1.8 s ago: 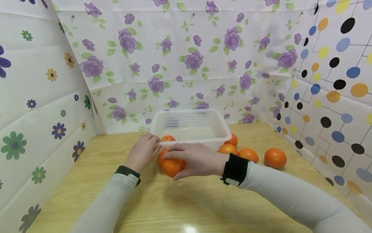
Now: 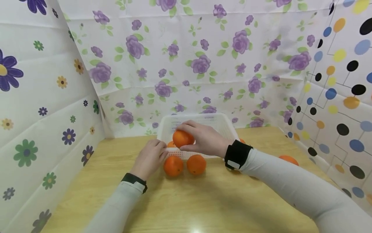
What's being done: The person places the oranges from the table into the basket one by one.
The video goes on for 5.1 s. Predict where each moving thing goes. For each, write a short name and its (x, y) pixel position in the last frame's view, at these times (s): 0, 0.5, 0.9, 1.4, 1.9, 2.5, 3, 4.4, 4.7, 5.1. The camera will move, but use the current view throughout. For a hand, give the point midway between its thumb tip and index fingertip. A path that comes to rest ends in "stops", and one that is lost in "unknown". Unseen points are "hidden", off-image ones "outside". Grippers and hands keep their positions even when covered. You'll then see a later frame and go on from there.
orange: (184, 138) (185, 131) (185, 127) (182, 125) (178, 124) (177, 124) (177, 126) (174, 132) (173, 132) (174, 136)
right hand: (176, 139) (178, 131) (179, 127) (176, 125) (173, 123) (172, 123) (172, 124) (169, 130) (168, 131) (168, 134)

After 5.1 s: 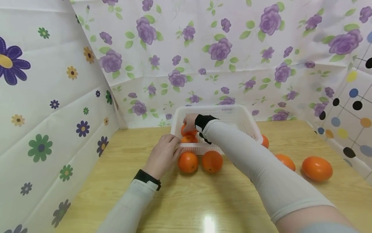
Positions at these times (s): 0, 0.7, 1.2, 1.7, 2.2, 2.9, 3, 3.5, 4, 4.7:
right hand: (181, 127) (180, 128) (180, 126) (186, 120) (189, 121) (192, 132) (193, 134) (199, 142) (201, 151) (205, 160)

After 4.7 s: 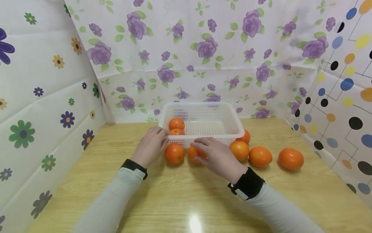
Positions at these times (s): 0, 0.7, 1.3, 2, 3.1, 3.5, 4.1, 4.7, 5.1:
right hand: (191, 151) (190, 157) stops

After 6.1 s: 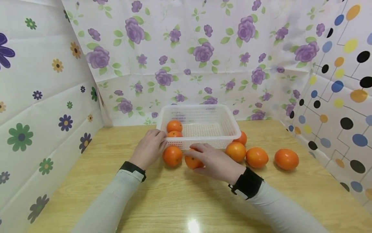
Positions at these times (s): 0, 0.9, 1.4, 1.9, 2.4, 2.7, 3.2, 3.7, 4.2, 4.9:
orange: (195, 159) (196, 150) (196, 143) (194, 134) (195, 126) (194, 124) (193, 122) (192, 122) (193, 127) (193, 131)
right hand: (187, 162) (188, 152) (188, 145) (186, 136) (186, 127) (187, 123) (187, 121) (187, 120) (186, 125) (186, 129)

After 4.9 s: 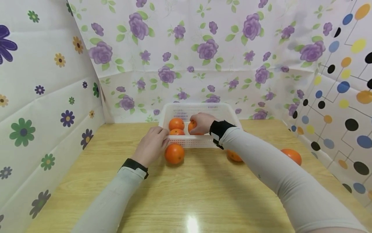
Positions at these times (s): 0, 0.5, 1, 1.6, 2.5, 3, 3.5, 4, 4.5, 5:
orange: (196, 129) (195, 132) (195, 133) stops

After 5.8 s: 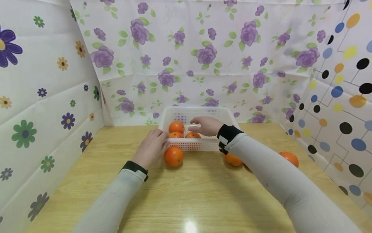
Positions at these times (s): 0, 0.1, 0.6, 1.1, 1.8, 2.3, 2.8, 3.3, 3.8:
right hand: (187, 126) (186, 126) (185, 130) (186, 133) (181, 140) (179, 148) (173, 159) (171, 162) (169, 162)

